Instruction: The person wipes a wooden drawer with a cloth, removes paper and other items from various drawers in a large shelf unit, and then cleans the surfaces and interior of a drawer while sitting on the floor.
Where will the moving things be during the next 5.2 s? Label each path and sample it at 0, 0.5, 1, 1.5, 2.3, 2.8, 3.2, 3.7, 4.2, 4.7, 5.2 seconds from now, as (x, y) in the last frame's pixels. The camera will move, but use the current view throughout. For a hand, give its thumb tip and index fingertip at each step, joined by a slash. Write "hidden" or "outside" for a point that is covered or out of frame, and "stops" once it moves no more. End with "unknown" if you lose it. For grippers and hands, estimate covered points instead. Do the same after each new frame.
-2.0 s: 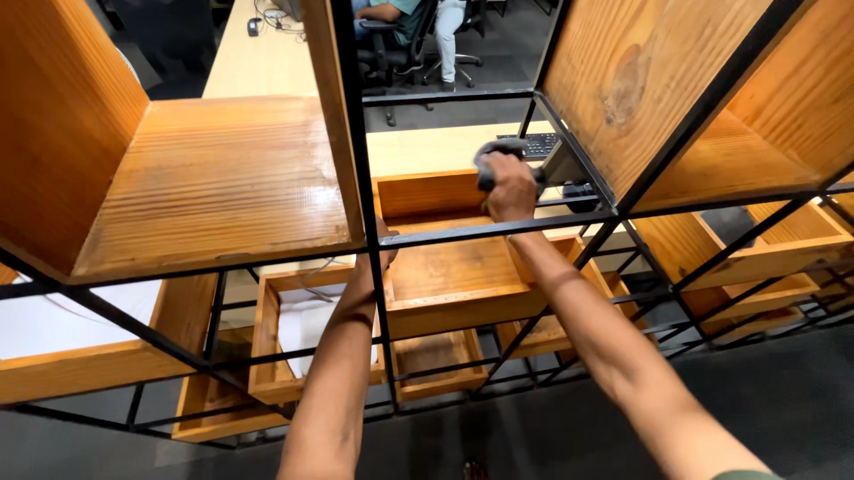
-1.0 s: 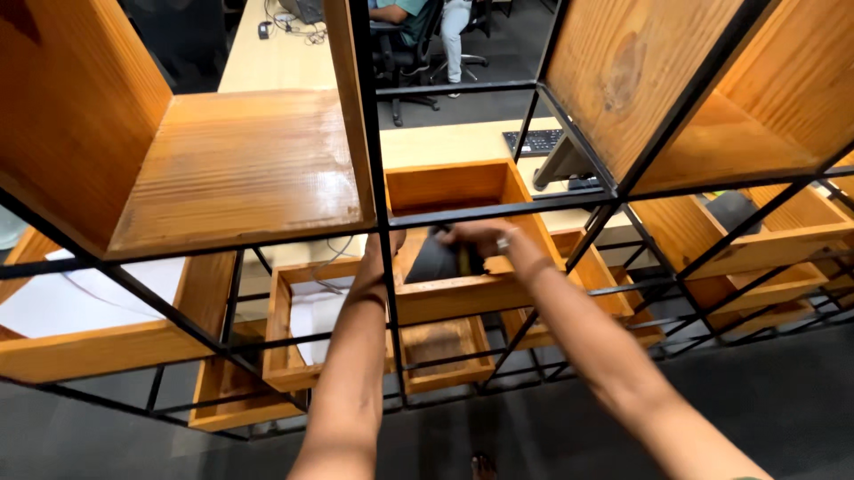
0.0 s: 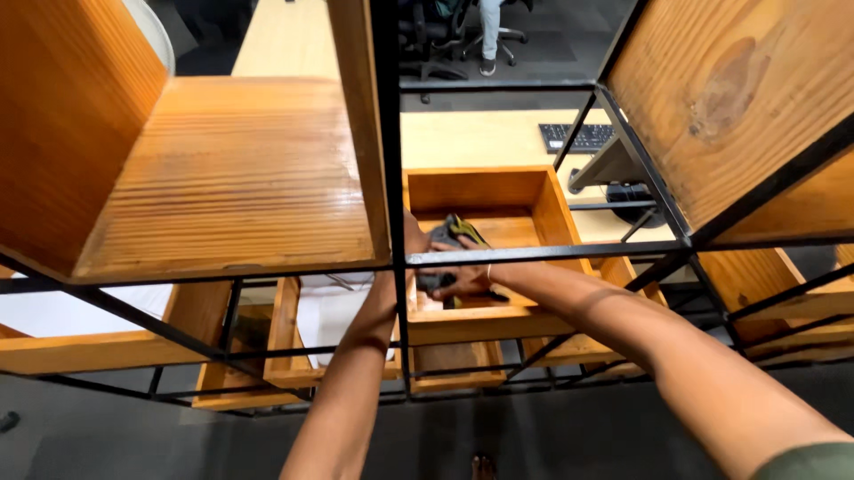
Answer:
grey cleaning cloth: (451, 253) (452, 246) (509, 243) (525, 269) (523, 237) (504, 264) (456, 226) (460, 230) (477, 189) (539, 275) (532, 289)
left hand: (432, 232)/(406, 217) (414, 229)/(402, 202) (414, 231)/(404, 203) (423, 226)/(419, 232) (441, 239)/(438, 246) (426, 219)/(425, 234) (430, 242)/(433, 236) (417, 226)/(412, 229) (418, 235)/(412, 237) (427, 232)/(422, 233) (417, 230)/(413, 233)
right hand: (437, 302)/(421, 271) (431, 263)/(419, 226) (480, 232)/(507, 212) (493, 285)/(496, 280) (533, 216)/(533, 215) (488, 257)/(492, 259) (450, 203)/(443, 207) (474, 215)/(472, 213) (483, 207)/(489, 213) (526, 257)/(535, 261) (569, 296)/(561, 314)

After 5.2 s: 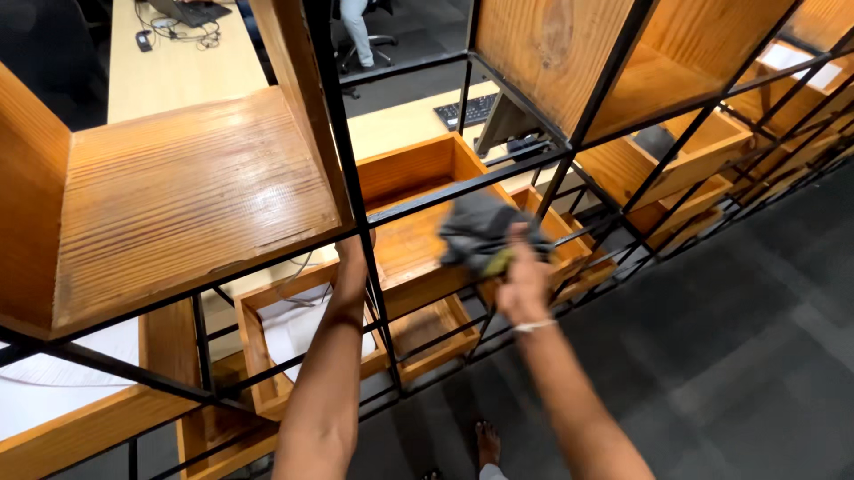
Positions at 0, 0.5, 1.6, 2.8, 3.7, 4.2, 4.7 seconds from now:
grey cleaning cloth: (486, 235) (397, 320) (565, 258) (508, 250) (544, 183) (520, 171) (495, 177)
left hand: (367, 222)/(363, 227) (391, 267)/(403, 266) (356, 296)/(366, 294) (572, 256)/(575, 246) (534, 243)/(528, 251) (533, 240)/(531, 250) (540, 240)/(538, 247)
right hand: (516, 230)/(515, 248) (417, 299)/(439, 280) (576, 264)/(558, 257) (511, 255)/(508, 244) (529, 195)/(527, 190) (530, 156)/(530, 155) (456, 168)/(457, 159)

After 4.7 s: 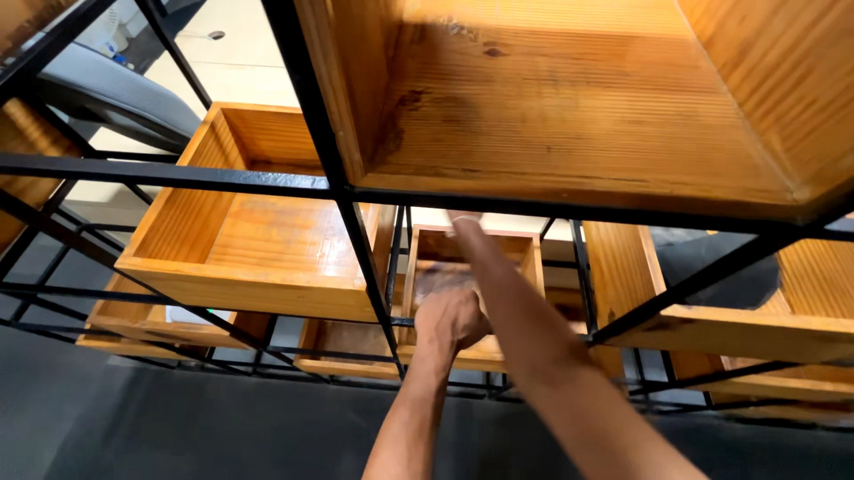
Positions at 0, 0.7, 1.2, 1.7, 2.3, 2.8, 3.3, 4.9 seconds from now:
grey cleaning cloth: (470, 208) (417, 200) (413, 283) (546, 180) (539, 295) (722, 418) (801, 331) (771, 407)
dark and green fabric bundle: (714, 267) (714, 267) (714, 267) (714, 267) (714, 267) (714, 267) (623, 235) (265, 300)
left hand: (468, 310)/(463, 318) (447, 330)/(451, 317) (431, 330)/(438, 330) (439, 304)/(439, 302) (451, 291)/(454, 281) (633, 353)/(630, 337) (699, 257)/(695, 231) (274, 323)/(248, 298)
right hand: (442, 179)/(455, 169) (405, 196)/(411, 184) (424, 275)/(423, 280) (533, 202)/(542, 187) (546, 293)/(548, 288) (723, 372)/(721, 360) (852, 314)/(835, 287) (818, 373)/(828, 362)

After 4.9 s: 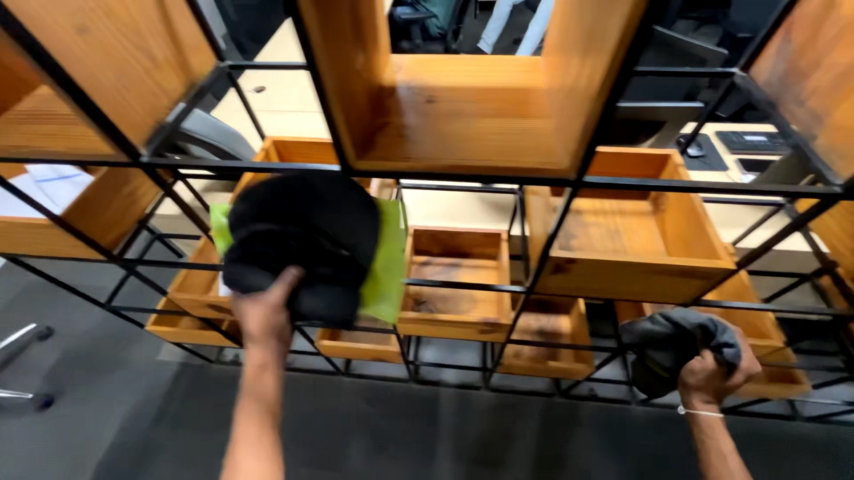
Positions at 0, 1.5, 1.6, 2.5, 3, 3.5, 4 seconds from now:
grey cleaning cloth: (674, 347) (508, 261) (523, 235) (522, 227) (522, 268) (744, 279) (543, 265)
dark and green fabric bundle: (307, 248) (310, 209) stops
left hand: (311, 267)/(295, 252) (488, 258)/(508, 255) (521, 236)/(538, 229) (532, 234)/(534, 247) (530, 275)/(538, 289) (525, 220)/(520, 231) (541, 223)/(544, 229)
right hand: (702, 316)/(710, 309) (590, 278)/(575, 270) (671, 235)/(655, 235) (625, 228)/(631, 248) (583, 263)/(567, 256) (701, 283)/(707, 280) (568, 264)/(596, 260)

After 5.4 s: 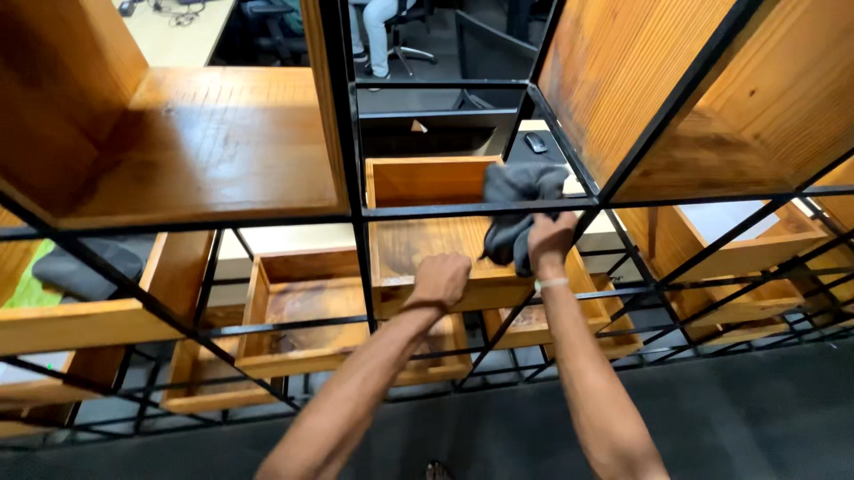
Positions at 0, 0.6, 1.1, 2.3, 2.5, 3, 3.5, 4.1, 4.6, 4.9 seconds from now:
grey cleaning cloth: (520, 211) (651, 310) (495, 416) outside outside outside outside outside outside outside
wooden drawer with stained bottom: (450, 236) (445, 348) outside outside outside outside outside outside outside outside
left hand: (457, 273)/(456, 273) (446, 429)/(444, 430) outside outside outside outside outside outside outside outside
right hand: (539, 202)/(543, 197) (683, 301)/(703, 288) (515, 401)/(512, 385) outside outside outside outside outside outside outside

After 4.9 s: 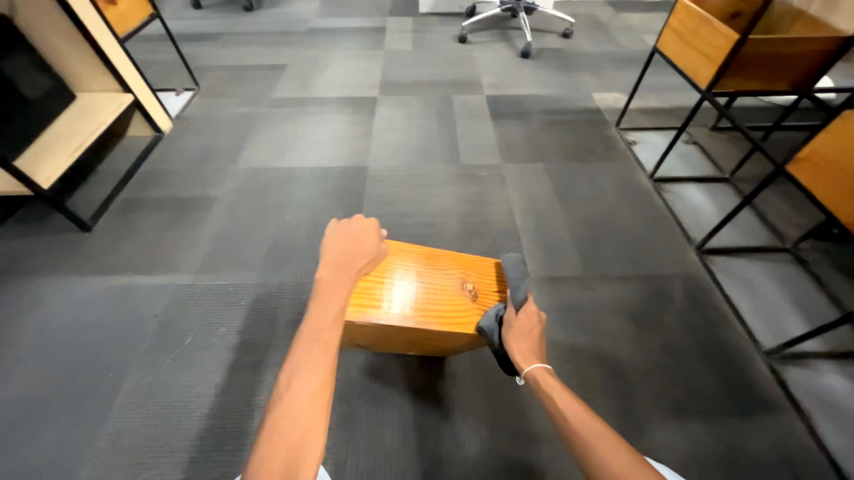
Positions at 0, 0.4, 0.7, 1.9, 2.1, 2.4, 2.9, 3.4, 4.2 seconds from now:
grey cleaning cloth: (506, 313) (495, 350) (478, 302) (484, 312) (466, 296) (423, 309) (530, 286) (542, 320) (540, 310)
wooden drawer with stained bottom: (422, 299) (403, 297) (419, 294) (391, 308) (388, 302) (493, 307) (450, 303) (435, 332) (456, 317)
left hand: (386, 234)/(370, 249) (506, 278)/(494, 282) (469, 246)/(460, 252) (483, 253)/(462, 263) (463, 233)/(447, 247) (415, 252)/(412, 262) (404, 269)/(393, 272) (535, 261)/(505, 273) (395, 272)/(392, 288)
right hand: (508, 294)/(517, 296) (504, 310)/(507, 328) (473, 296)/(485, 274) (493, 281)/(489, 291) (466, 280)/(471, 275) (423, 305)/(420, 261) (547, 285)/(544, 243) (540, 286)/(530, 300) (551, 279)/(554, 277)

